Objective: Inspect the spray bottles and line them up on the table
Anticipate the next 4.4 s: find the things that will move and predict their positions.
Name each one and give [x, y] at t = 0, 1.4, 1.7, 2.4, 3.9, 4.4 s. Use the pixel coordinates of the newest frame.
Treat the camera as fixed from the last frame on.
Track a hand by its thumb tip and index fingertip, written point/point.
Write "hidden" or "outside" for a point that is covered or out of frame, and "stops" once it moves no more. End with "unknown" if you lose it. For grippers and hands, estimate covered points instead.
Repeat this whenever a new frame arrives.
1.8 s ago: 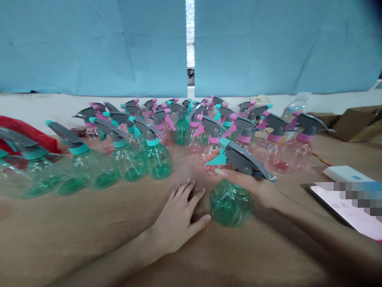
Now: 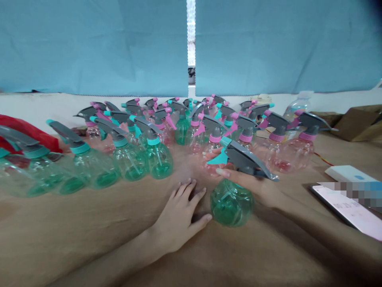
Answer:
green spray bottle with teal trigger: [234, 191] [233, 189] [230, 189] [191, 177] [184, 154] [184, 153]
left hand: [210, 218]/[205, 192] [208, 218]/[205, 191] [222, 240]/[212, 189] [190, 203]/[177, 175] [163, 209]/[166, 193] [163, 210]/[168, 195]
right hand: [218, 173]/[217, 168] [219, 171]/[212, 164] [213, 170]/[208, 156] [180, 180]/[188, 162] [186, 157]/[195, 145] [206, 130]/[215, 125]

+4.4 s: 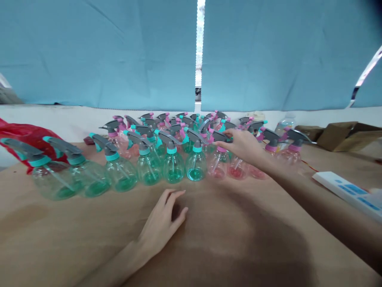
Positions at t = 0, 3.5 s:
pale pink spray bottle: [219, 159] [243, 188]
left hand: [184, 207]/[186, 194] [223, 215]/[219, 196]
right hand: [217, 141]/[223, 136] [235, 173]/[235, 178]

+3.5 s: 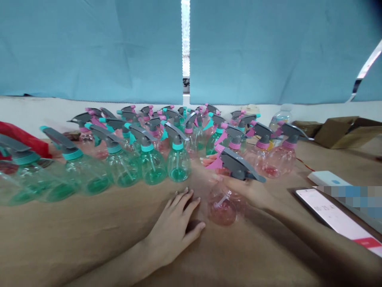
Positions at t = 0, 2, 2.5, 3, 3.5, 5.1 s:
right hand: [215, 178]/[216, 182] [226, 179]/[226, 180] [218, 178]/[223, 180] [219, 176]/[222, 180] [216, 178]/[224, 183] [226, 185]/[212, 177]

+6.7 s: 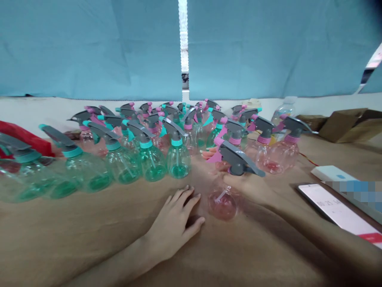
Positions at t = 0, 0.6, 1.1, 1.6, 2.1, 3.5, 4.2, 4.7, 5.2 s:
pale pink spray bottle: [226, 189] [225, 189] [226, 189] [226, 189] [227, 188] [225, 188] [229, 187] [234, 191] [236, 193]
right hand: [222, 175]/[216, 171] [220, 174]/[221, 174] [219, 174]/[224, 176] [223, 176]/[223, 178] [225, 176]/[221, 175] [217, 173]/[225, 175] [219, 172]/[218, 170] [221, 173]/[218, 171] [220, 173]/[220, 173]

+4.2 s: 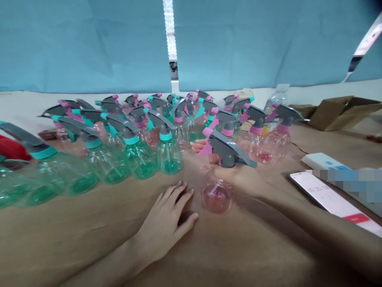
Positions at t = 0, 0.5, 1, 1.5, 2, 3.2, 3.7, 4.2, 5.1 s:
pale pink spray bottle: [219, 183] [221, 185] [223, 185] [222, 186] [219, 187] [198, 153] [197, 150] stops
left hand: [195, 215]/[194, 193] [195, 214]/[194, 193] [196, 213]/[194, 192] [195, 213]/[193, 192] [195, 214]/[192, 192] [191, 217]/[191, 202] [191, 216]/[191, 202] [201, 229]/[212, 209] [213, 200]/[218, 192]
right hand: [210, 167]/[210, 165] [212, 168]/[208, 166] [211, 167]/[211, 167] [206, 166]/[213, 165] [208, 188]/[214, 174] [197, 165]/[208, 144] [194, 159]/[205, 140] [207, 200]/[200, 194] [234, 172]/[231, 169]

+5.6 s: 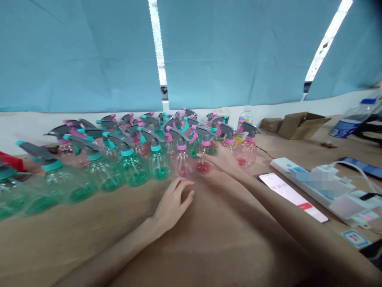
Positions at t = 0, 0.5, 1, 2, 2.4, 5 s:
darker pink spray bottle: [205, 155] [206, 157] [211, 165] [219, 213] [213, 200] [191, 189]
left hand: [191, 190]/[195, 187] [184, 171]/[170, 158] [189, 167]/[170, 155] [219, 237]/[213, 198] [206, 230]/[200, 192] [181, 221]/[182, 201]
right hand: [201, 154]/[210, 142] [201, 156]/[210, 149] [205, 166]/[216, 158] unknown

